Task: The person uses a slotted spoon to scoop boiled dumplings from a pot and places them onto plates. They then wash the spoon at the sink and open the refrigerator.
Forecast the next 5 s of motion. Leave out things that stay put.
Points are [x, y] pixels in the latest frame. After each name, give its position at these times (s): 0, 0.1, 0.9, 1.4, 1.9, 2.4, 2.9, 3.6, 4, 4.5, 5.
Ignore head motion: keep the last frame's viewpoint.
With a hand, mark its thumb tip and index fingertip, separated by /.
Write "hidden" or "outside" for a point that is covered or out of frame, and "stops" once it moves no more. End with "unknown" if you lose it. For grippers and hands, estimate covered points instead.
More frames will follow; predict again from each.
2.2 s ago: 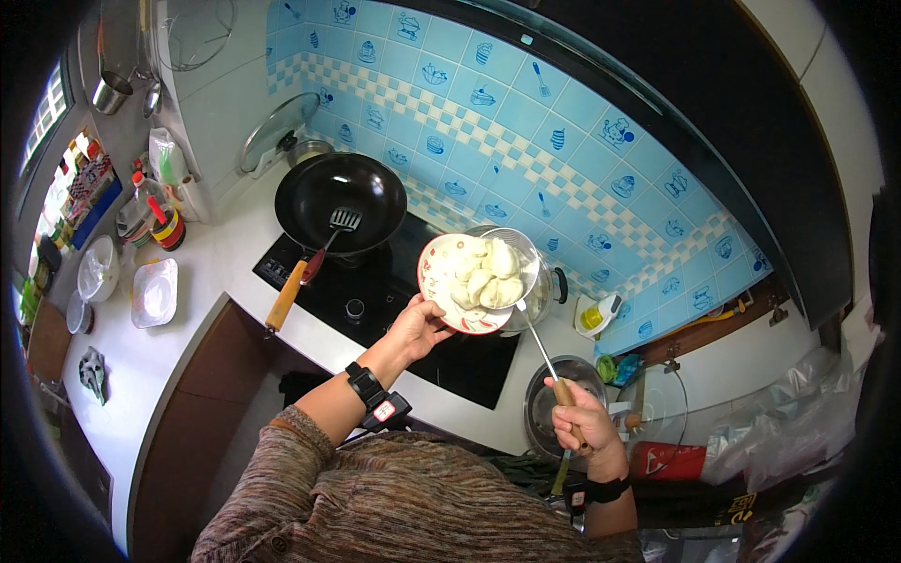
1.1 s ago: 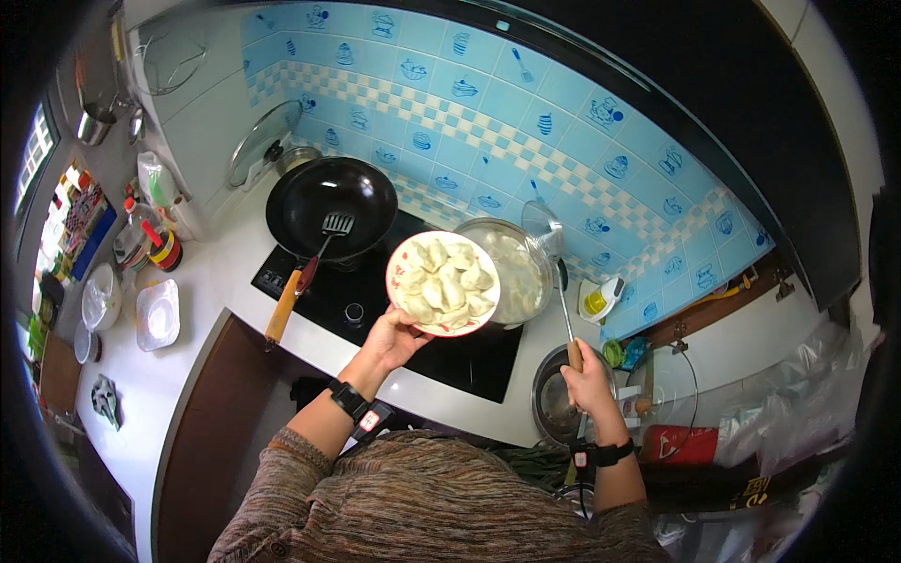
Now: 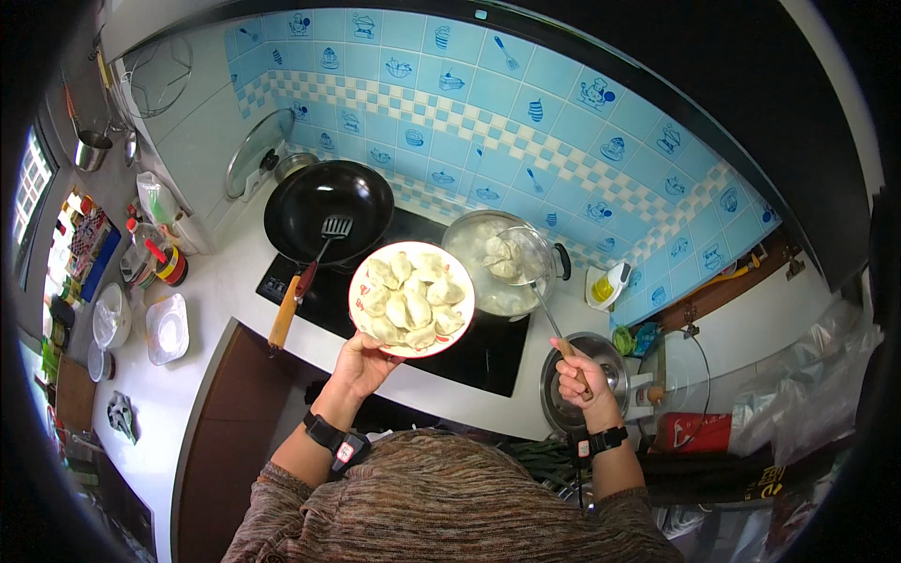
round red-rimmed plate: [411, 298] [412, 300] [414, 307] [345, 382] [340, 360] [404, 301] [437, 280] [450, 277] [467, 272] [469, 274] [340, 310]
wire slotted spoon with wooden handle: [517, 256] [517, 257] [521, 242] [510, 249] [500, 253] [532, 243] [540, 238] [550, 239] [507, 236] [539, 208] [537, 218]
small scoop of boiled dumplings: [503, 256] [503, 257] [508, 247] [493, 256] [482, 257] [514, 246] [522, 242] [530, 244] [477, 257] [467, 256] [337, 282]
left hand: [378, 341]/[392, 313] [379, 341]/[392, 313] [395, 346]/[397, 311] [329, 433]/[324, 392] [316, 408]/[317, 367] [373, 342]/[379, 310] [409, 318]/[412, 290] [424, 314]/[427, 284] [441, 306]/[444, 278] [441, 310]/[445, 279] [327, 369]/[328, 325]
right hand: [569, 358]/[555, 340] [570, 361]/[557, 342] [596, 348]/[579, 329] [596, 331]/[576, 320] [578, 356]/[558, 337] [593, 359]/[575, 337] [600, 353]/[583, 332] [607, 362]/[591, 339] [582, 386]/[575, 350] [601, 371]/[591, 336] [604, 341]/[589, 318]

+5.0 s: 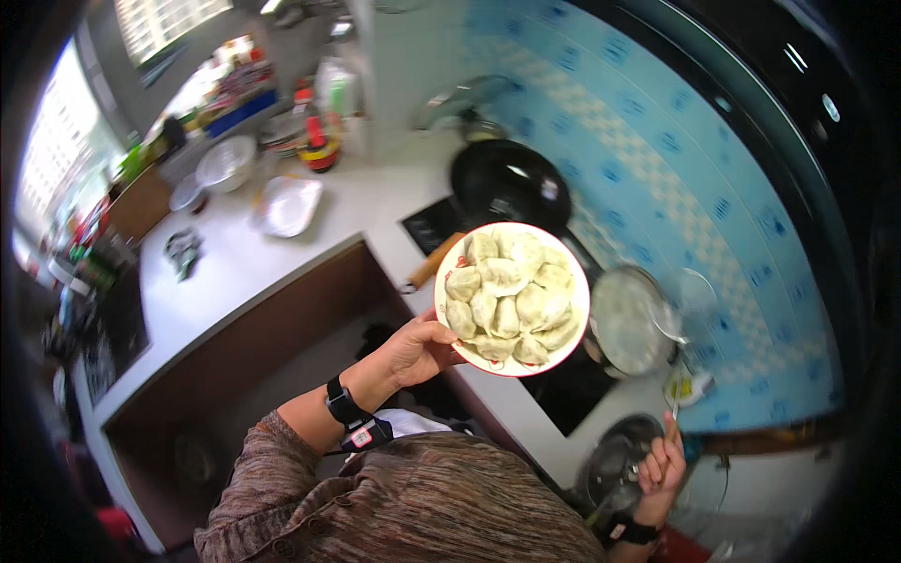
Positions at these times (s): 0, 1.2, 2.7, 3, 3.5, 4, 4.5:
round red-rimmed plate: [511, 298] [210, 281] stops
wire slotted spoon with wooden handle: [683, 305] [641, 286] [644, 338] [639, 335] [622, 317] [626, 304] [637, 309]
large white square plate: [289, 205] [289, 205] [275, 213] [301, 213] [347, 210] [412, 258] [483, 293]
scoop of boiled dumplings: hidden hidden hidden hidden [619, 314] [626, 300] [637, 305]
left hand: [453, 338]/[472, 298] [231, 312]/[230, 303] [257, 247]/[258, 247] [276, 249]/[278, 244] [310, 252]/[316, 237] [370, 299]/[375, 264] [442, 322]/[452, 292]
right hand: [670, 442]/[670, 415] [657, 391]/[646, 398] [659, 424]/[665, 410] [675, 429]/[666, 422] [649, 413]/[636, 402] [634, 402]/[625, 387] [632, 413]/[624, 395]

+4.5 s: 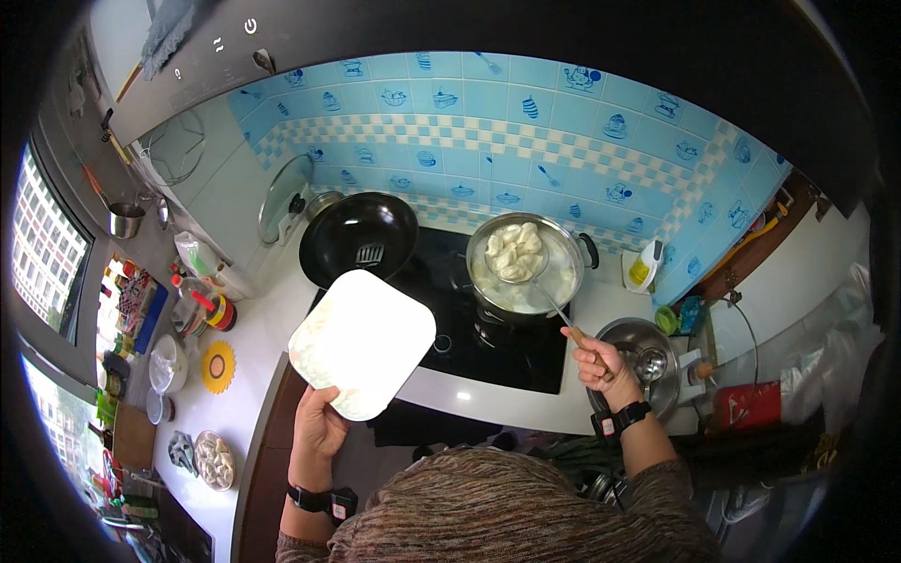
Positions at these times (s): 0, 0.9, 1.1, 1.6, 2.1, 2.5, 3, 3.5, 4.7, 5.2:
wire slotted spoon with wooden handle: [517, 253] [550, 229] [552, 212] [539, 247] [538, 227] [539, 256] [538, 255] [547, 256] [537, 246] [552, 218]
large white square plate: [362, 345] [432, 317] [434, 312] [429, 315] [436, 315] [428, 316] [438, 311] [459, 305] [498, 293] [472, 301]
scoop of boiled dumplings: [514, 251] [547, 226] [549, 209] [537, 245] [533, 225] [535, 254] [535, 253] [542, 254] [500, 287] [473, 296]
left hand: [335, 390]/[335, 361] [404, 352]/[406, 326] [409, 347]/[409, 320] [408, 346]/[407, 324] [415, 345]/[413, 321] [411, 346]/[410, 323] [419, 341]/[417, 320] [441, 332]/[440, 313] [485, 331]/[479, 297] [456, 343]/[453, 307]
right hand: [585, 339]/[565, 330] [622, 352]/[603, 330] [629, 346]/[607, 322] [615, 360]/[594, 338] [625, 360]/[602, 334] [617, 367]/[597, 346] [617, 369]/[596, 347] [626, 376]/[606, 351] [597, 397]/[604, 354] [610, 347]/[614, 312]

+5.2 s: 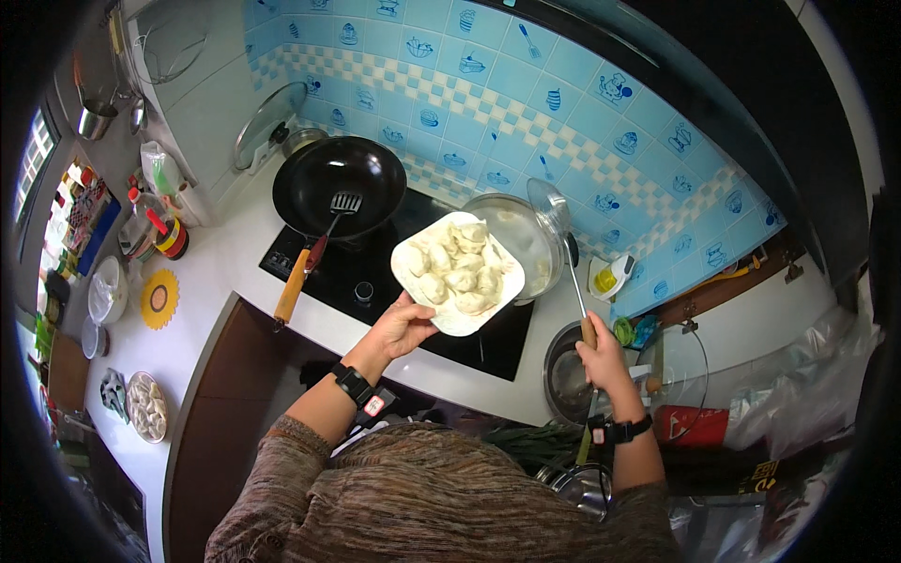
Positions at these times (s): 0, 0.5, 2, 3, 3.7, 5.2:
wire slotted spoon with wooden handle: [549, 210] [540, 252] [527, 244] [514, 236] [551, 215] [549, 225]
large white square plate: [458, 273] [393, 291] [389, 294] [380, 302] hidden [417, 293]
scoop of boiled dumplings: [456, 267] [391, 282] [382, 288] [374, 298] hidden [412, 290]
scoop of boiled dumplings: hidden hidden [526, 243] [511, 234] [549, 214] [546, 227]
left hand: [433, 313]/[431, 275] [367, 341]/[367, 299] [358, 350]/[362, 306] [353, 362]/[352, 313] unknown
right hand: [580, 345]/[587, 313] [584, 335]/[585, 314] [575, 323]/[557, 316] [565, 339]/[548, 321] [606, 337]/[588, 315] [611, 351]/[592, 329]

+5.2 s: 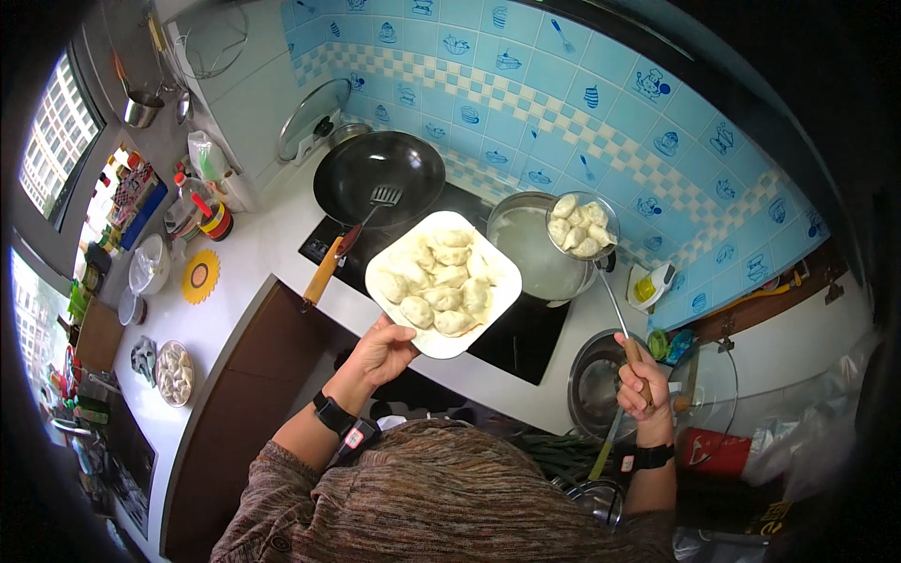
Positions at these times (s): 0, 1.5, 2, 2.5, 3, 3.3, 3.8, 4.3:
wire slotted spoon with wooden handle: [583, 225] [590, 233] [586, 229] [584, 235] [574, 235] [545, 226] [335, 223] [173, 279]
large white square plate: [443, 284] [454, 276] [459, 285] [476, 283] [489, 282] [485, 272] [316, 279] [208, 312]
scoop of boiled dumplings: [439, 281] [456, 272] [468, 279] [472, 280] [486, 278] [482, 273] [313, 286] [205, 316]
scoop of boiled dumplings: [580, 227] [587, 233] [584, 230] [581, 235] [571, 235] [541, 227] [332, 226] [171, 281]
left hand: [413, 333]/[419, 296] [444, 313]/[451, 272] [454, 315]/[455, 275] [453, 323]/[455, 285] [466, 321]/[468, 284] [468, 312]/[474, 273] [323, 326]/[321, 287] [228, 341]/[221, 326]
right hand: [637, 362]/[621, 337] [643, 372]/[631, 343] [650, 361]/[635, 339] [638, 378]/[624, 349] [631, 399]/[618, 364] [629, 403]/[614, 366] [539, 345]/[495, 324] [242, 305]/[237, 306]

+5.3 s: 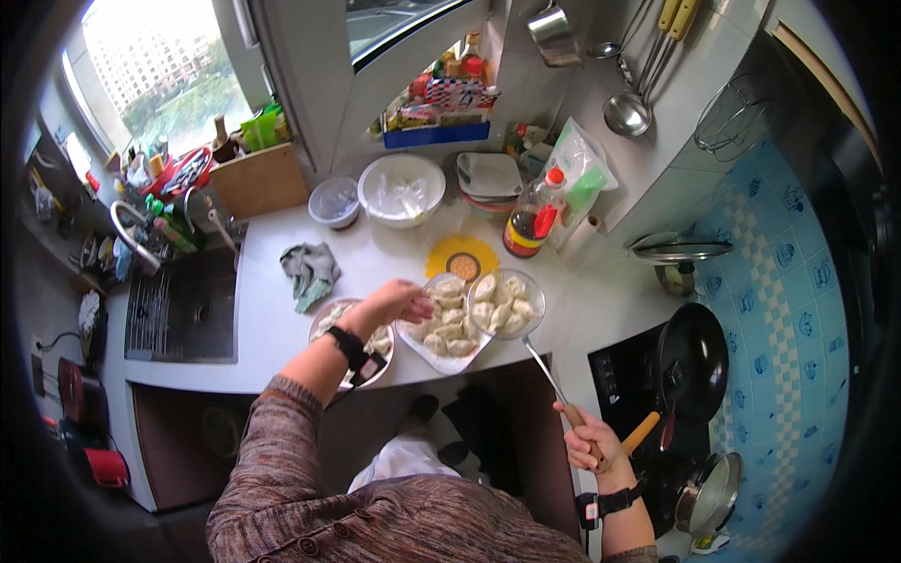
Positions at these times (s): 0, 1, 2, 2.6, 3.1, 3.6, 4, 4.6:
wire slotted spoon with wooden handle: [505, 304] [504, 301] [447, 302] [394, 298] [345, 285] [305, 264] [356, 276] [737, 482]
small square dish with leaf pattern: [489, 175] [478, 180] [420, 319] [370, 325] [330, 318] [293, 323] [281, 326] [273, 312]
scoop of boiled dumplings: [501, 304] [500, 293] [442, 307] [381, 310] [338, 319] [296, 322] [284, 323] [273, 312]
left hand: [426, 291]/[430, 298] [457, 192]/[460, 194] [400, 349]/[408, 343] [353, 356]/[363, 351] [314, 351]/[324, 342] [282, 354]/[289, 347] [270, 354]/[274, 346] [268, 359]/[269, 362]
right hand: [579, 430]/[559, 407] [551, 436]/[538, 413] [535, 466]/[530, 423] [472, 467]/[476, 424] [431, 449]/[427, 405] [388, 421]/[383, 381] [421, 466]/[414, 424] outside/[652, 561]

